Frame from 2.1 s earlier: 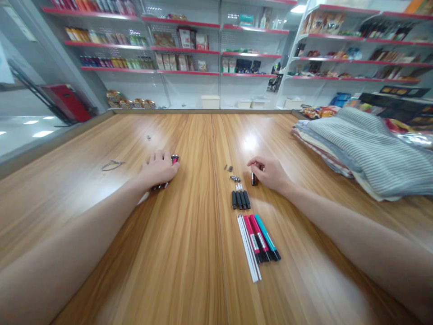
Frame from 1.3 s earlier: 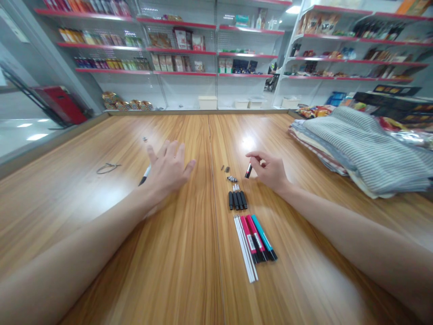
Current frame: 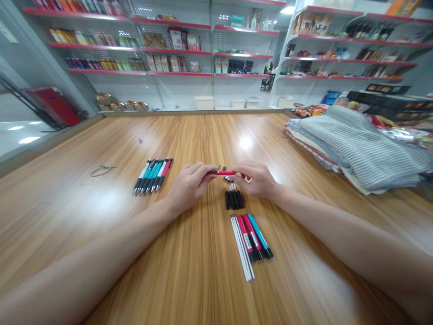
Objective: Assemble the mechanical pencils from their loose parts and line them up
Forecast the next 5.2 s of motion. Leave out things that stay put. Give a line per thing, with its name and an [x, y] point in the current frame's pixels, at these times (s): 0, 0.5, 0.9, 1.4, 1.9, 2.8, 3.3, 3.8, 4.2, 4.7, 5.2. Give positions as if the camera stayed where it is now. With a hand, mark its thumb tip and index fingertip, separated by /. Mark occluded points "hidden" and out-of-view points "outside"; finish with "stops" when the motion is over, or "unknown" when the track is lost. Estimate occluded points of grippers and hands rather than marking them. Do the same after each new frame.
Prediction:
red pencil barrel: [223, 172] [221, 174] [219, 174] [221, 173] [221, 174] [214, 172] [215, 184] [219, 222] [221, 224] [220, 222] [219, 231]
left hand: [215, 178]/[217, 171] [212, 178]/[214, 170] [213, 177]/[209, 175] [211, 175]/[207, 179] [212, 176]/[210, 178] [211, 178]/[212, 175] [217, 189]/[214, 189] [220, 220]/[236, 224] [219, 221]/[233, 225] [215, 220]/[226, 224] [215, 225]/[222, 227]

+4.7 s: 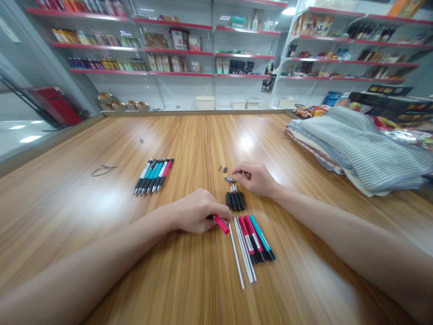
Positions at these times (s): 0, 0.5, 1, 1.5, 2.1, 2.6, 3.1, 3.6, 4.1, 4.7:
red pencil barrel: [221, 223] [220, 232] [220, 231] [218, 227] [215, 240] [222, 249] [212, 210] [215, 197] [216, 191] [214, 201]
thin white refill tube: [236, 255] [239, 254] [237, 258] [238, 257] [238, 255] [238, 257] [232, 204] [233, 188] [245, 167] [242, 181]
left hand: [216, 221]/[227, 225] [216, 226]/[223, 228] [216, 223]/[224, 227] [215, 219]/[227, 225] [213, 225]/[222, 227] [221, 233]/[223, 234] [209, 200]/[216, 198] [206, 193]/[216, 186] [216, 184]/[216, 180] [219, 197]/[223, 193]
right hand: [237, 175]/[232, 176] [237, 175]/[232, 175] [237, 175]/[232, 176] [237, 175]/[232, 175] [237, 175]/[233, 175] [237, 174]/[232, 175] [236, 177]/[230, 175] [231, 188]/[225, 185] [244, 168]/[239, 171] [242, 182]/[236, 186]

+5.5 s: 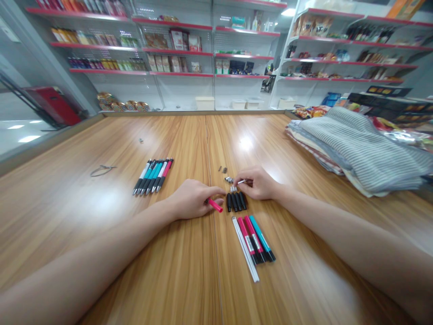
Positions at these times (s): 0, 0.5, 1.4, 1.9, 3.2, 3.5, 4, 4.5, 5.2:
red pencil barrel: [215, 205] [216, 199] [217, 192] [216, 177] [217, 182] [217, 182] [217, 182] [217, 182] [225, 188]
left hand: [220, 202]/[224, 195] [215, 196]/[222, 191] [217, 195]/[221, 183] [214, 182]/[214, 184] [212, 187]/[216, 188] [213, 187]/[216, 188] [214, 187]/[217, 187] [215, 188]/[219, 186] [225, 192]/[224, 194]

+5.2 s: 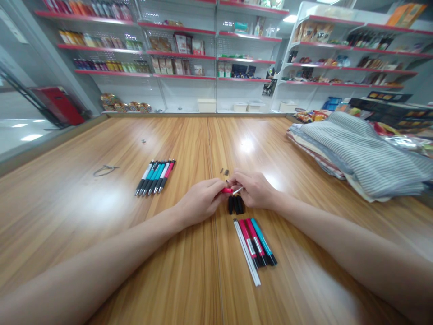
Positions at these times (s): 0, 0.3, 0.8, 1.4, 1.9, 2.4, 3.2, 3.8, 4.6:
red pencil barrel: [227, 190] [223, 189] [223, 187] [222, 182] [223, 185] [199, 172] hidden hidden hidden
thin white refill tube: [238, 190] [242, 198] [250, 196] [258, 190] [248, 193] [239, 187] [226, 179] [228, 174] [229, 174]
left hand: [227, 194]/[226, 196] [227, 191]/[218, 196] [226, 193]/[227, 191] [223, 188]/[226, 186] [225, 191]/[226, 190] [198, 160]/[205, 168] [223, 184]/[222, 186] [217, 182]/[215, 185] [219, 183]/[217, 185]
right hand: [237, 188]/[234, 187] [233, 189]/[228, 186] [233, 190]/[231, 185] [237, 183]/[238, 179] [233, 190]/[230, 182] [238, 177]/[239, 168] [239, 181]/[227, 178] [240, 171]/[237, 171] [238, 175]/[234, 169]

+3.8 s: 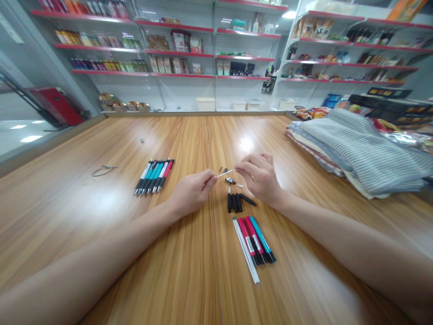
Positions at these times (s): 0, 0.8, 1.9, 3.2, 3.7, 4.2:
thin white refill tube: [227, 172] [228, 172] [222, 180] stops
right hand: [239, 169]/[236, 170] [236, 173]/[232, 167] [240, 171]/[235, 171] [238, 175]/[231, 173] [239, 171]/[237, 173] [235, 178]/[228, 176]

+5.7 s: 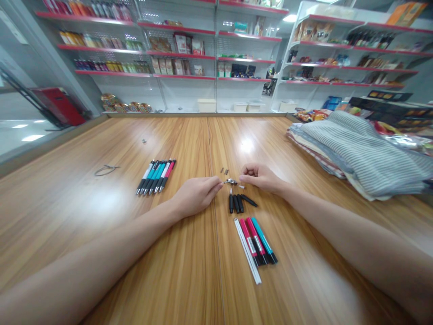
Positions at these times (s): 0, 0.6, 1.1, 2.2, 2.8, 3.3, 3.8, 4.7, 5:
black pencil grip section: [249, 200] [251, 199] [251, 189] [237, 175] [228, 180] [226, 186] [227, 187] stops
right hand: [239, 179]/[243, 182] [247, 199]/[248, 195] [247, 189]/[248, 187] [243, 176]/[241, 174] [235, 182]/[236, 182] [234, 189]/[233, 185] [233, 191]/[237, 190] [234, 194]/[232, 187] [234, 194]/[232, 188]

